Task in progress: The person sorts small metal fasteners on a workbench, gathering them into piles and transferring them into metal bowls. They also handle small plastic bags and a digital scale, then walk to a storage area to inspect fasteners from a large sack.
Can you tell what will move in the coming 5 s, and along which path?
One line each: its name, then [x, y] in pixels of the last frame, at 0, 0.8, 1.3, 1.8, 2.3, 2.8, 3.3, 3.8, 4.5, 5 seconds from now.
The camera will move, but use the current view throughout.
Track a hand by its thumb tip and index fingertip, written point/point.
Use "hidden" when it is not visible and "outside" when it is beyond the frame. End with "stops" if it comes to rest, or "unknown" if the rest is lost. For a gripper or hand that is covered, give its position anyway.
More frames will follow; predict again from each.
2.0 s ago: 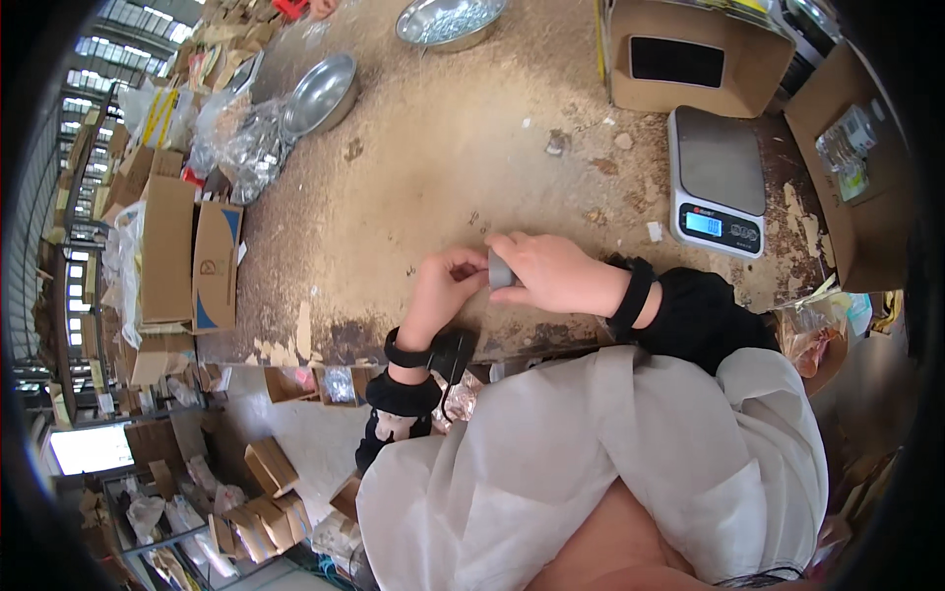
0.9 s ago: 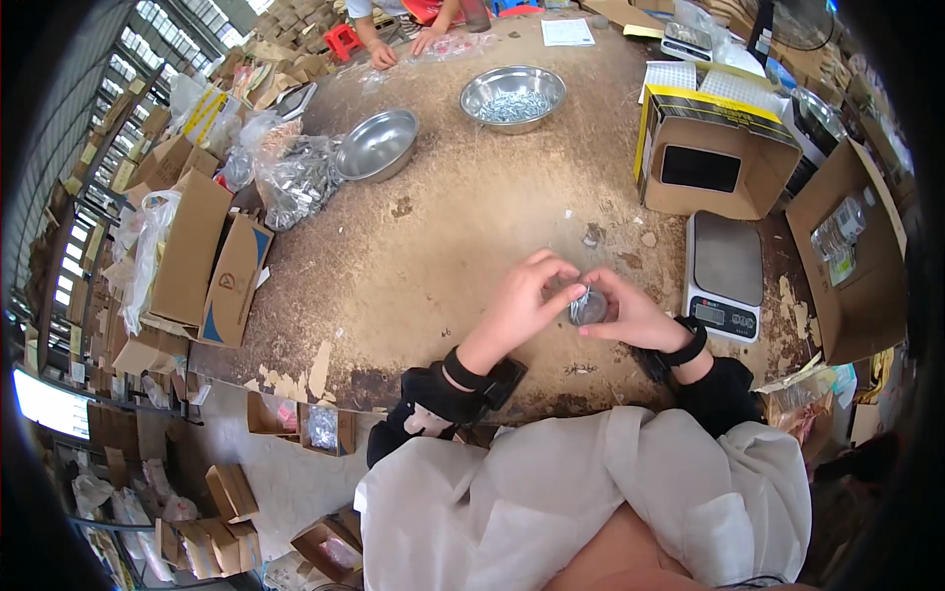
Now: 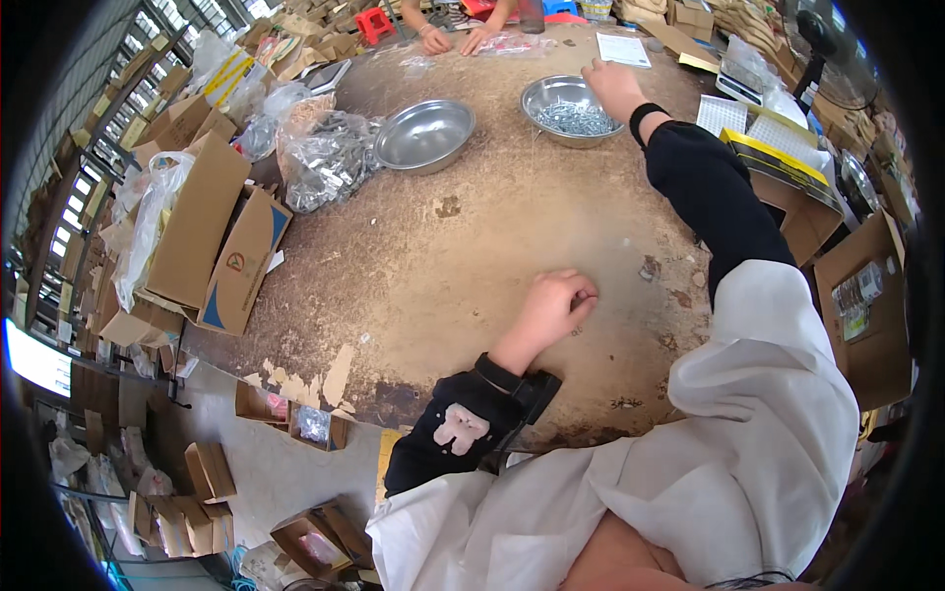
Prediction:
left hand: [593, 301]/[590, 296] [593, 305]/[591, 299] [595, 308]/[595, 300] [548, 327]/[546, 310] [614, 394]/[619, 372] [624, 392]/[628, 373] [609, 402]/[611, 384] [604, 370]/[621, 354] [483, 473]/[518, 414] [489, 471]/[522, 412]
right hand: [603, 87]/[592, 77] [513, 181]/[518, 150] [508, 168]/[522, 152] [584, 328]/[581, 303] [637, 416]/[634, 396] [647, 419]/[640, 392] [634, 404]/[623, 390] [628, 382]/[633, 362] [655, 360]/[657, 346] [634, 368]/[633, 360]

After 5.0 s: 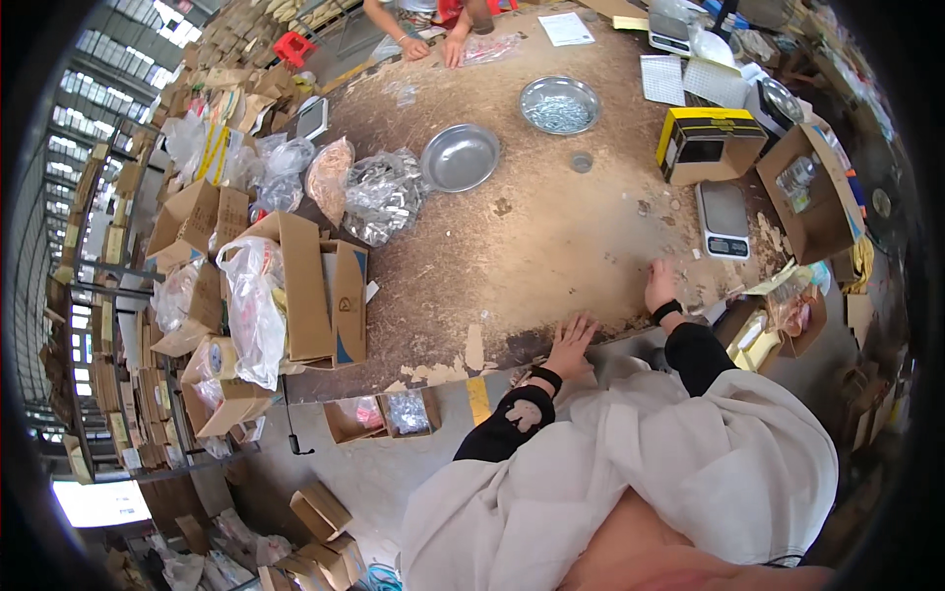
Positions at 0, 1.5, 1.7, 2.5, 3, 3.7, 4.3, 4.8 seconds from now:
right hand: [652, 272]/[650, 267] [676, 378]/[673, 373] [697, 379]/[694, 374] [724, 406]/[721, 406] [740, 448]/[736, 449] [765, 471]/[762, 473] [786, 500]/[784, 501] [847, 453]/[847, 453]

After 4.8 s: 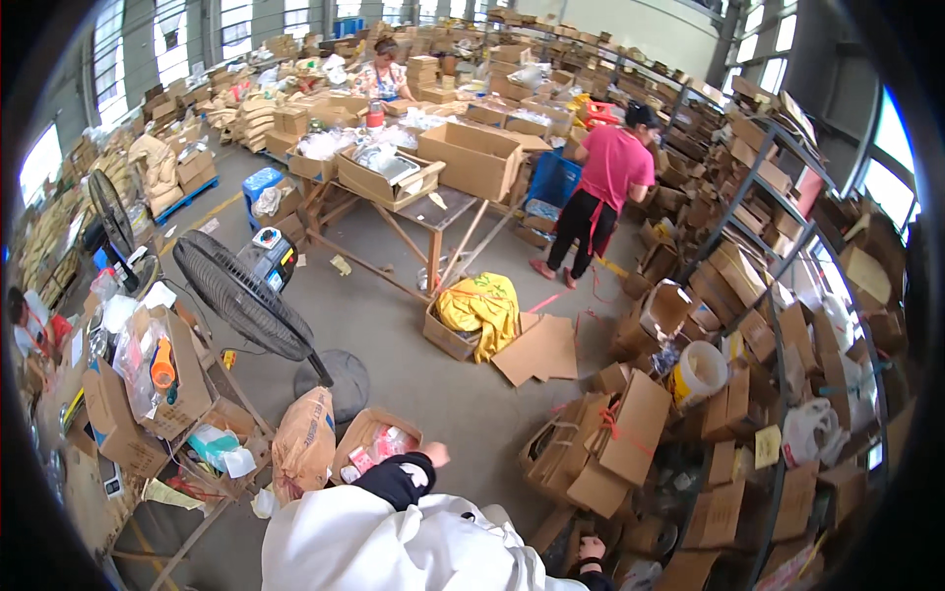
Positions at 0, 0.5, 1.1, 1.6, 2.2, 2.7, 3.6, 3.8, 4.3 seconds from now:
left hand: [448, 460]/[440, 459] [405, 449]/[401, 456] [388, 441]/[391, 448] [337, 375]/[339, 383] [273, 299]/[277, 305] [184, 264]/[185, 268] [193, 207]/[193, 211] [196, 196]/[195, 200] [262, 127]/[265, 123]
right hand: [586, 539]/[583, 539] [580, 417]/[580, 421] [462, 350]/[463, 352] [381, 284]/[384, 287] [291, 228]/[291, 231] [287, 196]/[287, 200] [244, 165]/[246, 167] [257, 174]/[259, 177] [280, 173]/[280, 176]

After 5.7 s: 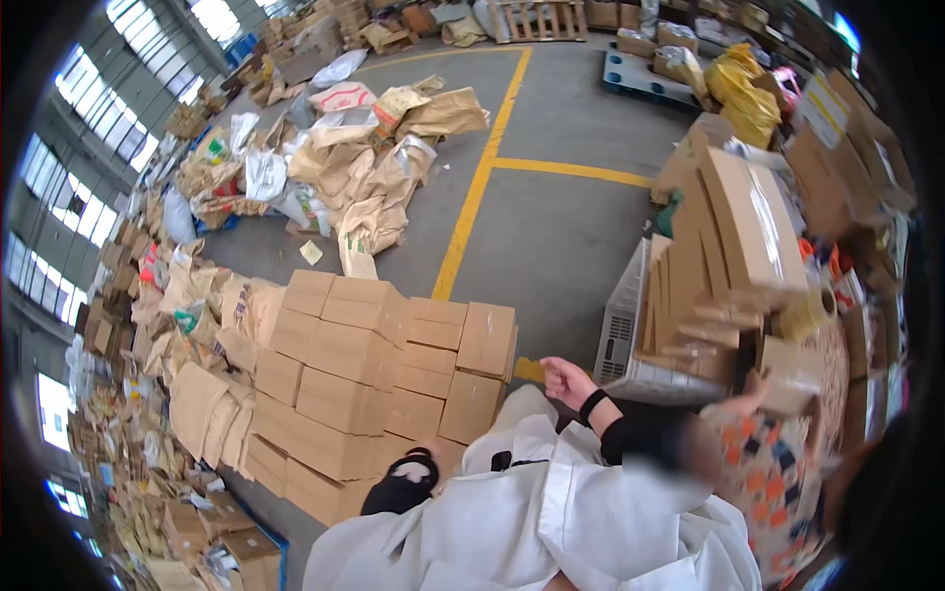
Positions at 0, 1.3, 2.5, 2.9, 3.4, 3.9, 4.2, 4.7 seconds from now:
left hand: [447, 444]/[443, 445] [526, 309]/[532, 318] [316, 270]/[322, 273] [236, 273]/[237, 280] [225, 291]/[224, 299] [269, 307]/[270, 316] [272, 307]/[270, 316] [249, 308]/[253, 308]
right hand: [553, 359]/[544, 365] [450, 169]/[452, 172] [247, 186]/[248, 187] [231, 197]/[232, 199] [216, 235]/[216, 236] [230, 263]/[230, 264] [230, 275]/[230, 276] [222, 281]/[224, 281]

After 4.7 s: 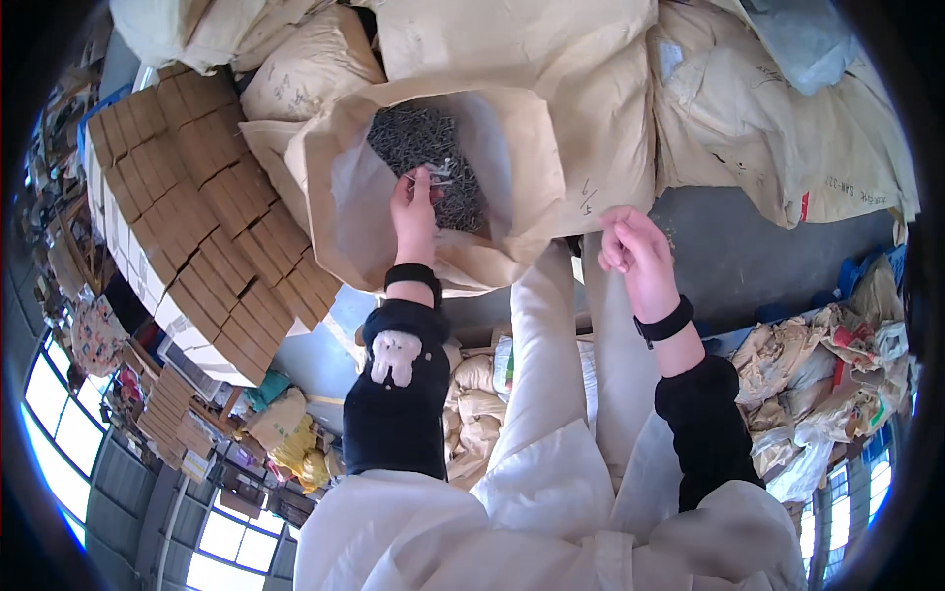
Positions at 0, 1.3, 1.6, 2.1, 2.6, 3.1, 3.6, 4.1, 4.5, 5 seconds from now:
handful of long silver screws: [437, 173] [529, 230] [465, 279] [446, 325] [496, 320] [530, 310] [531, 288] [554, 259] [658, 201] [640, 195]
left hand: [423, 169]/[429, 171] [519, 276]/[539, 251] [390, 322]/[431, 264] [383, 369]/[414, 323] [327, 422]/[365, 373] [351, 372]/[411, 312] [447, 326]/[486, 294] [573, 315]/[573, 270] [471, 159]/[454, 148] [448, 184]/[436, 171]
right hand: [616, 223]/[600, 225] [590, 201]/[509, 198] [562, 197]/[475, 218] [534, 223]/[455, 247] [552, 219]/[451, 241] [624, 180]/[452, 177] [575, 188]/[446, 207] [563, 219]/[532, 253] [659, 172]/[639, 181] [658, 172]/[628, 157]

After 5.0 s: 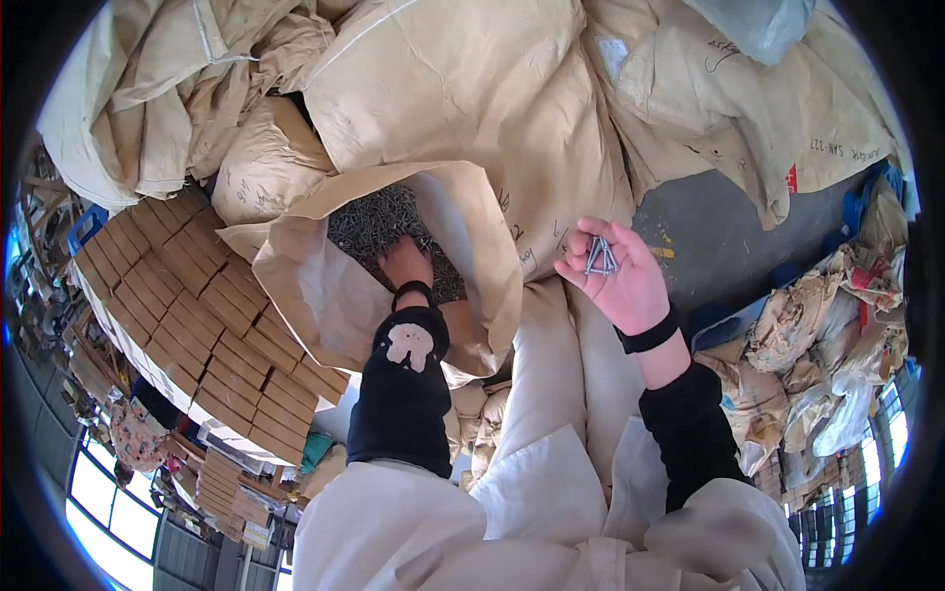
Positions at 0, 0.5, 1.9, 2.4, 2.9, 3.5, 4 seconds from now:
handful of long silver screws: [600, 257] [598, 247] [571, 375] [610, 390] [628, 385] [649, 363] [631, 305]
handful of long silver screws: hidden hidden [541, 412] [566, 410] [636, 427] hidden hidden
left hand: [424, 253]/[409, 243] [419, 249]/[415, 248] [561, 423]/[555, 413] [591, 431]/[584, 422] [611, 431]/[624, 431] [414, 318]/[386, 290] [429, 265]/[408, 250]
right hand: [616, 223]/[578, 220] [605, 221]/[582, 223] [607, 310]/[517, 332] [642, 332]/[560, 352] [645, 341]/[576, 353] [659, 322]/[631, 366] [631, 276]/[615, 301]

